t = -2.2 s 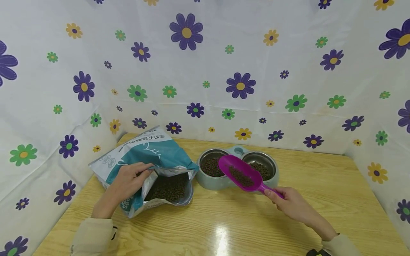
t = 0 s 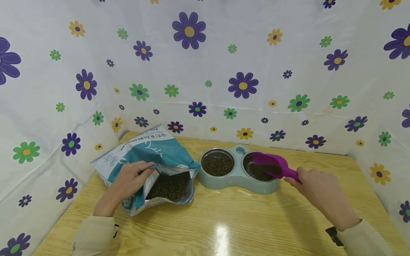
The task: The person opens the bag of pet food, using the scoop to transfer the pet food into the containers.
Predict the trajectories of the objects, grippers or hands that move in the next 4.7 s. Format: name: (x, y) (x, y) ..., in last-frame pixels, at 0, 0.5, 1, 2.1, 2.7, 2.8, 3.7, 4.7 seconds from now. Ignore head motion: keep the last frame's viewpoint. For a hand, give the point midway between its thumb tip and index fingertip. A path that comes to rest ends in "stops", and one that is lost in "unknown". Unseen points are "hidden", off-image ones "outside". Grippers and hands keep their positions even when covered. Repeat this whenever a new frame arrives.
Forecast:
purple plastic scoop: (274, 166) (276, 165) (275, 165) (245, 182) (210, 197) (209, 197) (186, 191) (186, 192)
right hand: (284, 180) (285, 180) (285, 180) (260, 194) (227, 204) (223, 204) (194, 198) (201, 202)

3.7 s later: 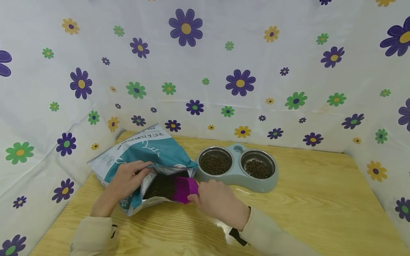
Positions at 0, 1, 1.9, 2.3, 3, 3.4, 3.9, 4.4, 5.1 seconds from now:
purple plastic scoop: (184, 190) (184, 191) (189, 190) (191, 189) (239, 175) (263, 169) (275, 166) stops
right hand: (192, 197) (199, 201) (212, 201) (215, 200) (256, 190) (274, 185) (284, 182) (282, 181) (280, 181)

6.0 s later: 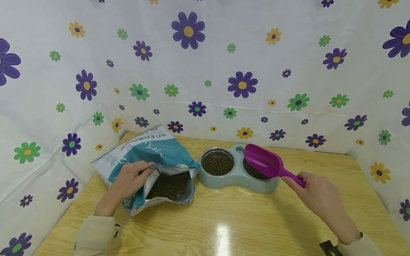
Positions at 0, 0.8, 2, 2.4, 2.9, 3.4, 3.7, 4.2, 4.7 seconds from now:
purple plastic scoop: (268, 164) (222, 190) (188, 191) (185, 190) (184, 190) (186, 192) (187, 193) (188, 194) (192, 190)
right hand: (278, 180) (240, 200) (198, 194) (197, 190) (201, 193) (206, 197) (207, 199) (210, 201) (216, 199)

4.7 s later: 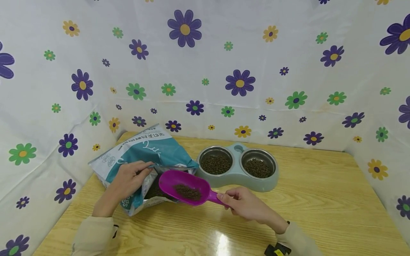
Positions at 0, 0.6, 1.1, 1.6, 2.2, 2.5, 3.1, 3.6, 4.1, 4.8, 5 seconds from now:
purple plastic scoop: (190, 190) (224, 171) (259, 165) (271, 164) (275, 162) (276, 162) (273, 160) (273, 159) (257, 166) (206, 194) (197, 194)
right hand: (215, 198) (244, 186) (274, 180) (283, 178) (285, 176) (287, 178) (283, 176) (282, 177) (269, 183) (229, 203) (216, 202)

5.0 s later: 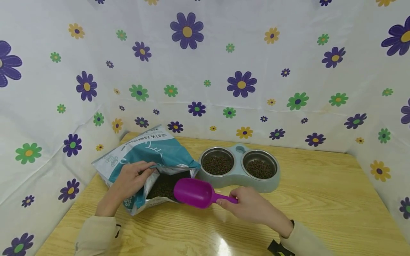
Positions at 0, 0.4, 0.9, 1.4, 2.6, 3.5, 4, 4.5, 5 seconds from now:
purple plastic scoop: (199, 194) (194, 194) (185, 192) (182, 191) (189, 194) (196, 187) (223, 174) (257, 165) (269, 166)
right hand: (218, 203) (210, 199) (200, 190) (199, 192) (210, 202) (220, 198) (241, 189) (268, 180) (279, 180)

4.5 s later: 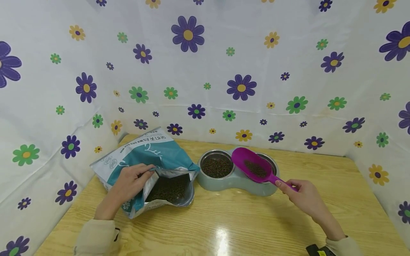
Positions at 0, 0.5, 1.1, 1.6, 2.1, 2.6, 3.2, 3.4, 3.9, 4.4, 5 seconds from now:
purple plastic scoop: (257, 168) (269, 169) (276, 168) (279, 167) (280, 167) (275, 166) (274, 166) (278, 166) (303, 167) (318, 182) (311, 186)
right hand: (268, 183) (279, 183) (286, 181) (287, 179) (287, 181) (279, 179) (278, 179) (285, 182) (304, 181) (316, 196) (306, 204)

